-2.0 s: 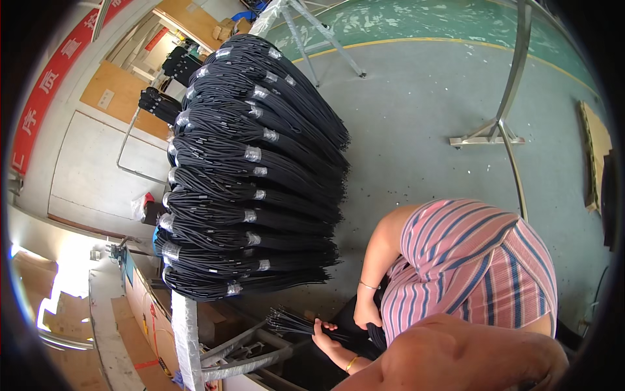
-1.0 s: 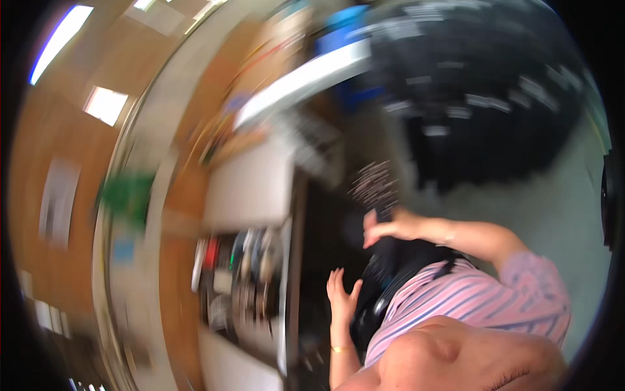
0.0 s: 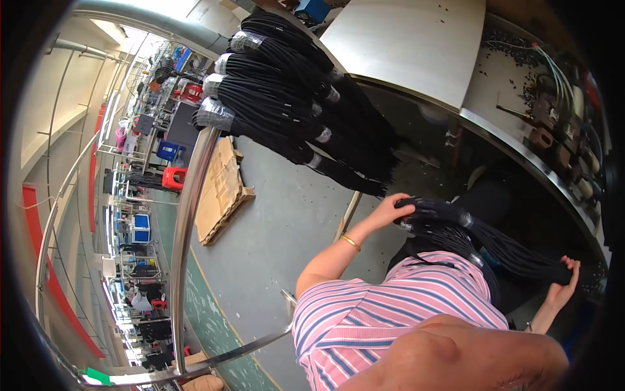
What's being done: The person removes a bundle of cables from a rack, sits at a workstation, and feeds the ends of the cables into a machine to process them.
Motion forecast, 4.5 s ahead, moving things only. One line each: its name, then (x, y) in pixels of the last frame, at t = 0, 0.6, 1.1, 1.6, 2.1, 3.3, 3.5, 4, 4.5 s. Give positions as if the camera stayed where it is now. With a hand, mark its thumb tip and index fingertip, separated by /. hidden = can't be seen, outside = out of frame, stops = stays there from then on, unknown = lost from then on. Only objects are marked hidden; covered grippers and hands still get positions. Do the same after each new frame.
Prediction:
bundle of black cables: (474, 230) (469, 199) (491, 204) (491, 226) (500, 207) (533, 183) (519, 183) (511, 170) (515, 157)
left hand: (413, 211)/(412, 201) (379, 182)/(392, 190) (387, 177)/(395, 191) (473, 194)/(471, 172) (530, 251)/(528, 245) (531, 219)/(526, 224) (526, 209)/(527, 208) (524, 189)/(526, 189) (526, 173)/(527, 174)
right hand: (576, 265)/(574, 263) (573, 235)/(571, 232) (582, 249)/(576, 256) (570, 253)/(567, 256) (580, 225)/(574, 223) (535, 194)/(536, 178) (535, 203)/(538, 190) (534, 183)/(529, 184) (536, 166)/(531, 169)

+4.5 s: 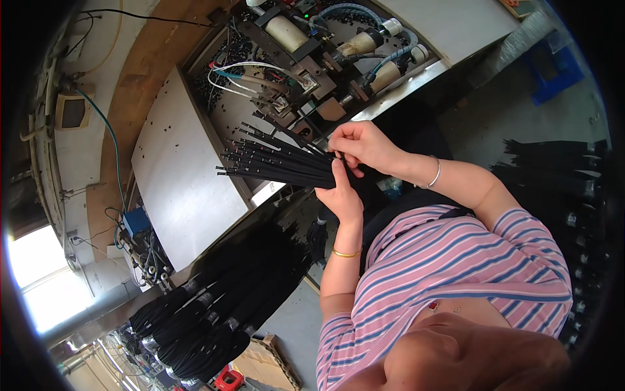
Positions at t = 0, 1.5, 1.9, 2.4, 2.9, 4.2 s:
bundle of black cables: (312, 170) (322, 172) (324, 178) (318, 176) (322, 175) (317, 170)
left hand: (335, 159)/(338, 155) (356, 162)/(361, 161) (350, 168)/(348, 162) (344, 167)/(342, 161) (351, 168)/(343, 158) (341, 163)/(338, 156)
right hand: (332, 144)/(333, 152) (348, 145)/(345, 144) (344, 153)/(344, 158) (337, 151)/(339, 159) (337, 158)/(338, 158) (333, 147)/(334, 151)

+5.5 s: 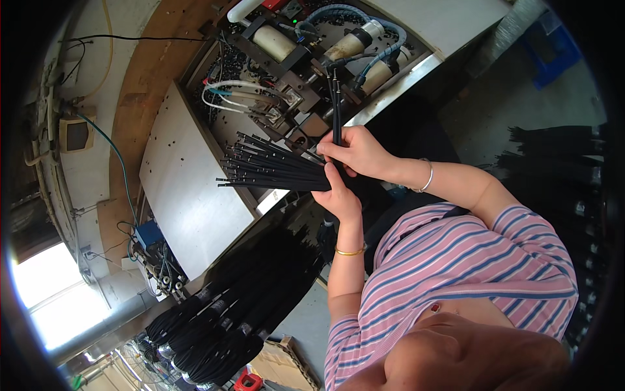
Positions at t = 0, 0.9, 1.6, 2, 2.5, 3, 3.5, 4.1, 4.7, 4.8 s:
bundle of black cables: (308, 175) (313, 178) (318, 181) (312, 179) (322, 180) (324, 183) (326, 184) stops
left hand: (327, 163)/(330, 157) (336, 168)/(339, 164) (340, 171)/(335, 162) (335, 168)/(333, 160) (346, 171)/(338, 162) (351, 176)/(344, 167) stops
right hand: (322, 148)/(322, 152) (328, 153)/(330, 158) (333, 157)/(335, 160) (325, 150)/(327, 156) (326, 163)/(328, 163) (333, 158)/(334, 163) (332, 167)/(334, 169) (337, 160)/(338, 166) (337, 166)/(339, 167) (341, 162)/(341, 163)

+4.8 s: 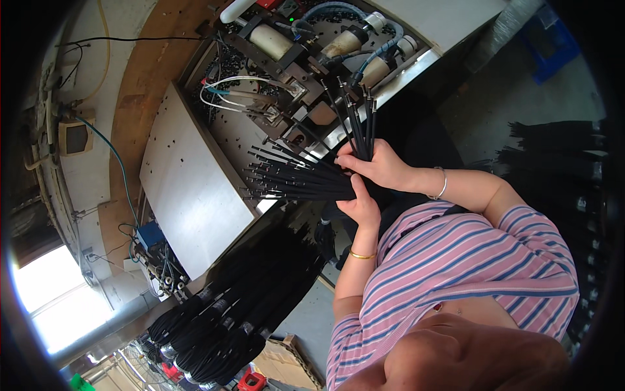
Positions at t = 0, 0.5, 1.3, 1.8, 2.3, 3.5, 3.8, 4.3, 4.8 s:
bundle of black cables: (330, 183) (323, 182) (322, 183) (316, 181) (319, 180) (315, 182) (319, 181) stops
left hand: (354, 175)/(345, 165) (348, 174)/(342, 164) (345, 173)/(337, 162) (337, 170)/(336, 165) (342, 170)/(337, 163) (333, 171)/(330, 165) (341, 169)/(333, 160) (344, 172)/(340, 165) (344, 171)/(340, 163)
right hand: (341, 159)/(341, 160) (333, 155)/(334, 161) (334, 159)/(336, 159) (327, 149)/(329, 154) (327, 156)/(329, 156) (317, 151)/(322, 155) (320, 161)/(322, 161) (328, 154)/(328, 158) (326, 157)/(328, 159)

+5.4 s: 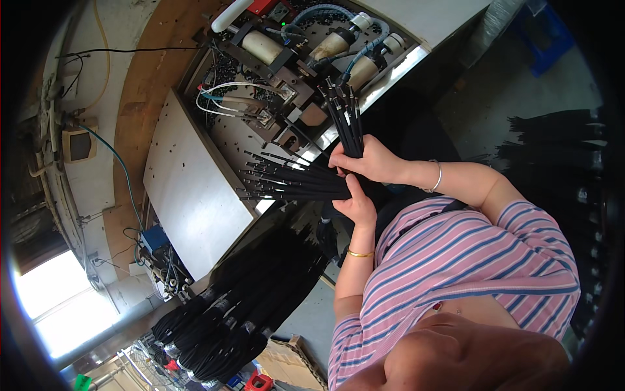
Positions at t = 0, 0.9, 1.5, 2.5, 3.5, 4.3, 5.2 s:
bundle of black cables: (326, 184) (326, 182) (314, 177) (314, 180) (321, 182) (329, 182) (332, 180)
left hand: (351, 175)/(342, 166) (348, 172)/(340, 162) (336, 167)/(334, 162) (334, 170)/(328, 159) (342, 172)/(336, 164) (350, 173)/(342, 162) (352, 173)/(345, 162)
right hand: (333, 161)/(333, 165) (331, 163)/(333, 165) (319, 148)/(320, 150) (318, 151)/(320, 157) (323, 153)/(323, 158) (332, 158)/(333, 161) (334, 164)/(335, 163)

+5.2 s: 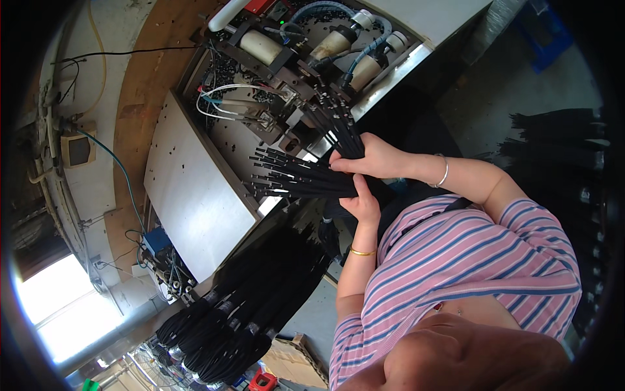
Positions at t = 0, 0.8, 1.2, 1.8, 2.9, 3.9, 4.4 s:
bundle of black cables: (334, 182) (333, 183) (333, 184) (321, 181) (330, 181) (323, 182) (331, 179)
left hand: (354, 174)/(347, 163) (353, 174)/(345, 163) (352, 175)/(345, 164) (341, 170)/(337, 162) (349, 173)/(342, 162) (341, 174)/(338, 164) (346, 171)/(345, 160)
right hand: (336, 166)/(337, 164) (335, 164)/(339, 165) (335, 162)/(338, 163) (322, 153)/(326, 156) (329, 161)/(331, 163) (328, 159)/(329, 160) (338, 156)/(337, 155)

